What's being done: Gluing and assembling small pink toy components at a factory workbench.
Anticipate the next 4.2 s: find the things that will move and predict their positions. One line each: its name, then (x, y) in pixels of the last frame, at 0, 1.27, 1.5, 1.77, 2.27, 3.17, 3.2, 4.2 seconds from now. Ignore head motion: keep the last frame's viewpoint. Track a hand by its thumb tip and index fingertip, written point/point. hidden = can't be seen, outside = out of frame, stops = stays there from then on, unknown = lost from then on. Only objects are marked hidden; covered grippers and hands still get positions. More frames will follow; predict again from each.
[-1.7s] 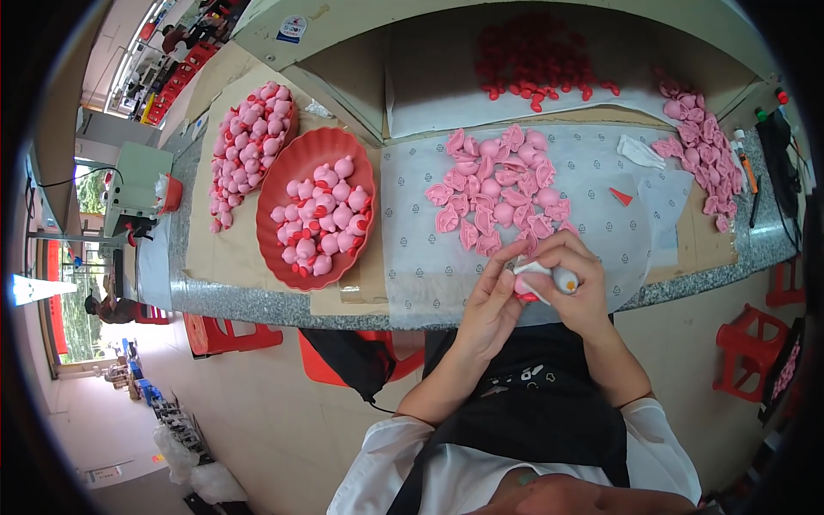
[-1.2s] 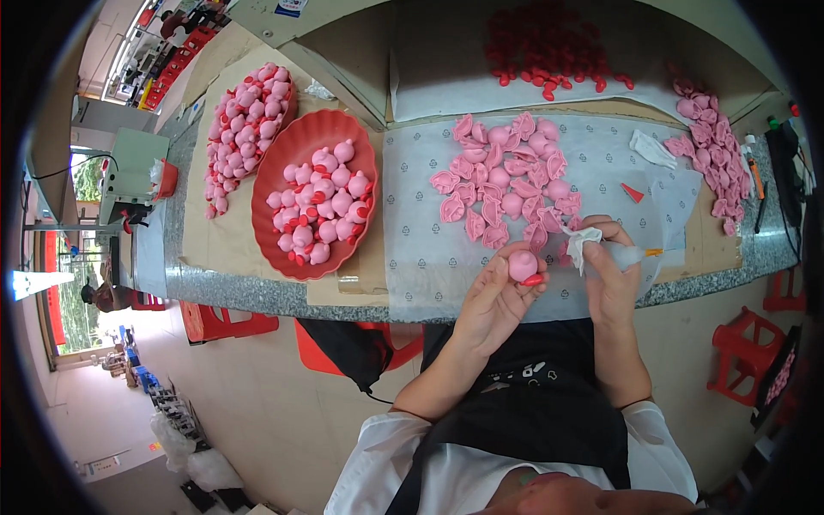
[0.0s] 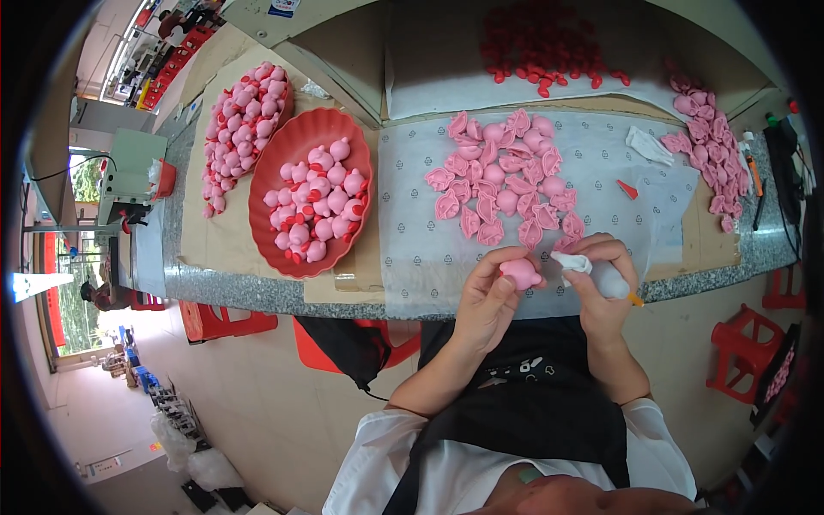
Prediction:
glue bottle with orange nozzle: (612, 283) (633, 257) (584, 294) (585, 289) (595, 292) (583, 287) (580, 286) (674, 256)
small white tissue: (572, 264) (606, 237) stops
assembled pink toy with red feet: (519, 274) (518, 254) (548, 276) (550, 271) (550, 280) (515, 304) (510, 303) (270, 183)
left hand: (506, 281)/(523, 253) (538, 268)/(524, 240) (535, 281)/(533, 258) (528, 269)/(527, 259) (534, 270)/(532, 261) (538, 304)/(530, 268) (531, 303)/(522, 268) (273, 179)/(265, 166)
right hand: (566, 273)/(584, 256) (609, 247)/(623, 217) (543, 289)/(558, 251) (539, 290)/(553, 256) (541, 295)/(557, 265) (543, 294)/(551, 274) (542, 293)/(549, 270) (655, 241)/(659, 223)

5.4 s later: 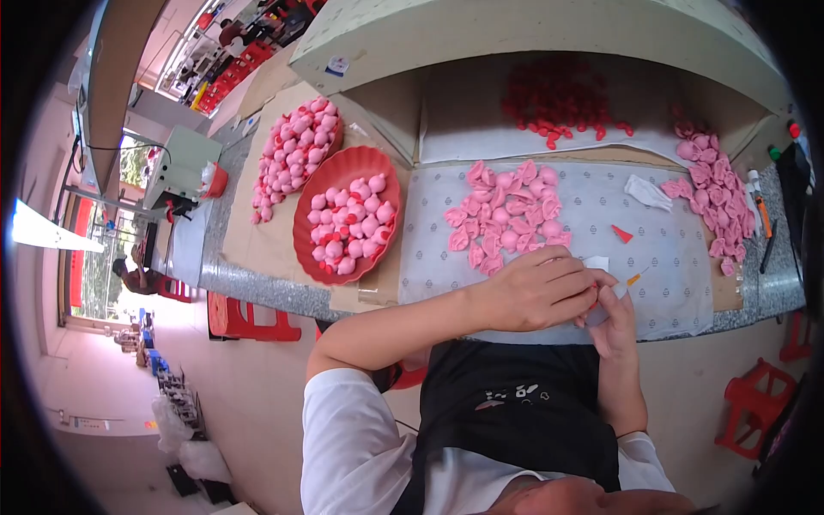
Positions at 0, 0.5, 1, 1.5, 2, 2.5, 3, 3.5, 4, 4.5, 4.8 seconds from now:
glue bottle with orange nozzle: (608, 300) (585, 307) (572, 303) (575, 297) (565, 310) (565, 303) (558, 306) (549, 318) (564, 320) (557, 324) (548, 324)
red toy feet piece: hidden (550, 311) (543, 297) (545, 285) (535, 290) (535, 289) (533, 295) (527, 312) (539, 313) (536, 316) (530, 314)
hollow pink toy half shell: (458, 239) (458, 239) (452, 244) (517, 279) (521, 290) (520, 291) (521, 296) (512, 308) (521, 311) (520, 311) hidden
left hand: (573, 301)/(589, 287) (521, 303)/(541, 294) (459, 254)/(450, 242) (517, 284)/(513, 262) (519, 301)/(518, 281) (515, 295)/(519, 287) (524, 289)/(513, 297) (524, 304)/(502, 307) (531, 309)/(511, 310) (527, 307)/(503, 313) (523, 303)/(503, 309)
right hand: (602, 289)/(584, 269) (555, 316)/(557, 290) (547, 305)/(549, 283) (539, 295)/(545, 271) (531, 303)/(539, 276) (527, 301)/(535, 277) (523, 309)/(525, 291) (518, 319)/(524, 304) (526, 326)/(534, 310) (522, 328)/(530, 311) (518, 325)/(521, 306)

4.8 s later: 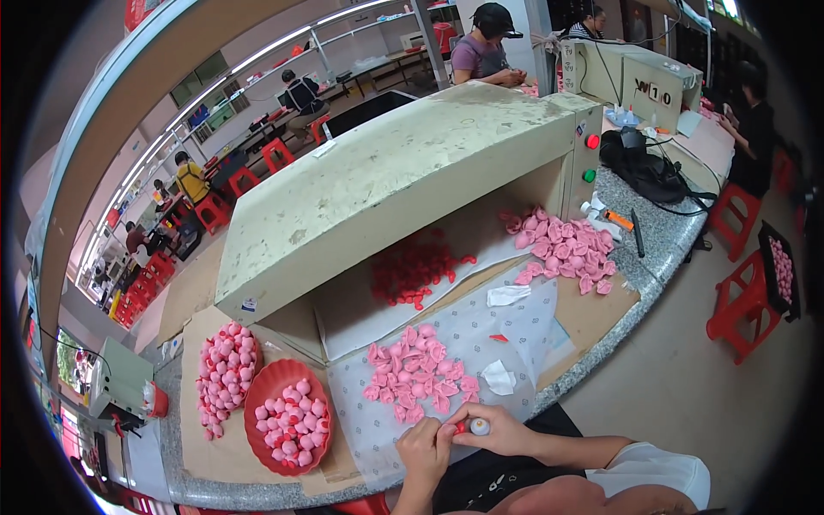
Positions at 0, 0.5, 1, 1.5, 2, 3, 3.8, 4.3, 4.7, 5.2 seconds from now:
glue bottle with orange nozzle: (479, 426) (474, 434) (471, 423) (476, 410) (490, 398) (491, 425) stops
red toy feet piece: (461, 427) (455, 437) (453, 428) (455, 431) (441, 413) (458, 424) stops
hollow pink toy half shell: hidden hidden hidden (446, 429) (434, 403) (457, 413) stops
left hand: (452, 423)/(441, 436) (445, 430)/(436, 443) (444, 426)/(435, 437) (448, 445)/(437, 426) (423, 419)/(422, 395) (442, 422)/(454, 397) stops
right hand: (455, 440)/(451, 426) (448, 448)/(451, 436) (447, 442)/(447, 430) (454, 433)/(454, 422) (483, 413)/(477, 389) (479, 451)/(490, 413) (474, 454)/(489, 418) stops

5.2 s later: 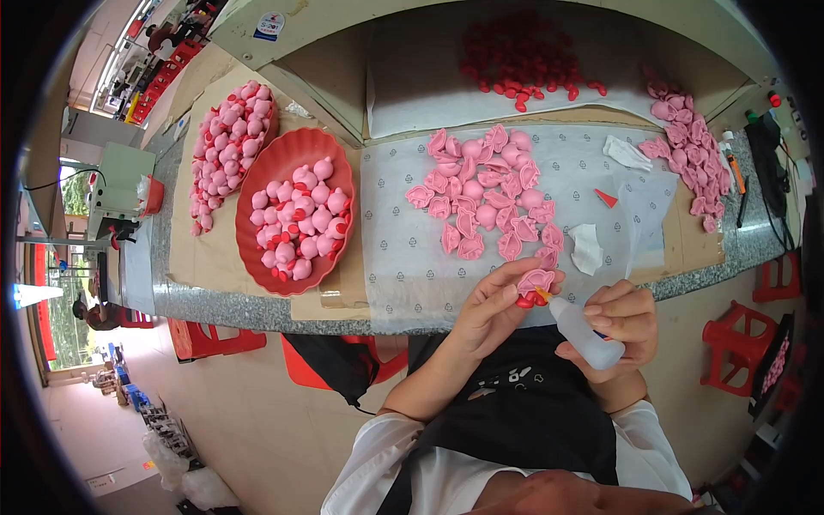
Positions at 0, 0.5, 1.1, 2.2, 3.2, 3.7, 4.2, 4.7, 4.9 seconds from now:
glue bottle with orange nozzle: (586, 332) (587, 330) (587, 322) (603, 321) (590, 319) (586, 326) (594, 323) stops
hollow pink toy half shell: (536, 282) (537, 280) (536, 278) (529, 276) (526, 275) stops
left hand: (511, 291)/(540, 259) (514, 290)/(539, 258) (518, 292)/(535, 256) (508, 287)/(528, 253) (507, 289)/(523, 255) (507, 287)/(519, 248) stops
right hand: (546, 351)/(596, 323) (547, 348)/(596, 320) (549, 341)/(599, 313) (564, 336)/(615, 309) (553, 338)/(600, 311) (549, 343)/(595, 315) (555, 341)/(602, 309) stops

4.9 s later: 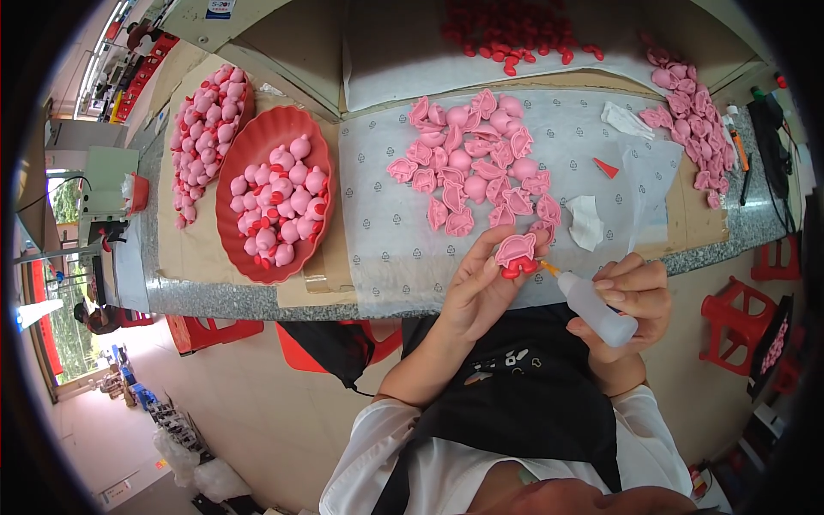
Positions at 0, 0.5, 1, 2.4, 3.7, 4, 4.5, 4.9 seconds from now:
glue bottle with orange nozzle: (596, 309) (596, 324) (586, 324) (575, 320) (653, 121) (599, 139) (623, 153) (588, 259)
red toy feet piece: (520, 267) (520, 268) (519, 268) hidden (448, 239) (469, 236) (504, 234) (522, 245)
hollow pink toy half shell: (516, 250) (516, 250) (515, 250) hidden (445, 221) (466, 219) (504, 214) (525, 227)
rounded pink toy half shell: hidden hidden hidden hidden hidden (575, 141) (588, 139) (538, 242)
right hand: (553, 327)/(605, 295) (556, 351)/(610, 315) (547, 345)/(598, 315) (534, 342)/(587, 314) (649, 126)/(647, 105) (585, 157)/(581, 134) (592, 166)/(589, 138) (547, 264)/(541, 225)

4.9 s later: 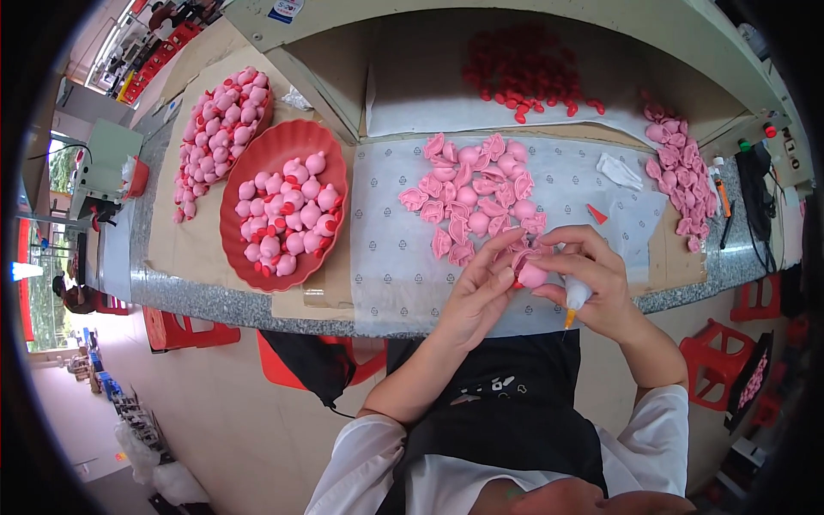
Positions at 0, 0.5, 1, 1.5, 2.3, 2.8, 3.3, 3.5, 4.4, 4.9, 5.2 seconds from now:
glue bottle with orange nozzle: (577, 291) (576, 288) (575, 278) (539, 282) (538, 310) (518, 334) (526, 312) (528, 308) (548, 301) (602, 283) (539, 288)
small white tissue: (574, 260) (574, 260) (574, 260) (574, 260) (574, 260) (574, 260) (574, 260) (574, 260) (574, 260) (569, 264) (501, 288)
red toy feet piece: (518, 277) (522, 293) (528, 301) (511, 312) (480, 301) hidden hidden hidden hidden (492, 298) hidden
hollow pink toy half shell: (521, 261) (526, 272) (513, 284) (501, 296) hidden hidden hidden hidden hidden hidden hidden
rounded pink toy half shell: (533, 274) (533, 277) (537, 283) (512, 294) (502, 300) (486, 311) (472, 295) (474, 291) (492, 297) (488, 281) hidden
left hand: (510, 268)/(516, 228) (517, 284)/(520, 237) (519, 293)/(519, 242) (501, 316)/(521, 282) (499, 320)/(492, 288) (474, 318)/(469, 303) (450, 298)/(454, 287) (452, 295)/(457, 284) (498, 315)/(487, 276) (467, 280)/(497, 266) (482, 291)/(501, 267)
right hand: (539, 294)/(537, 259) (538, 299)/(539, 263) (543, 312)/(533, 271) (522, 299)/(500, 289) (495, 319)/(508, 287) (480, 327)/(497, 298) (479, 313)/(489, 298) (484, 305)/(491, 296) (509, 309)/(514, 288) (566, 282)/(571, 265) (502, 299)/(508, 282)

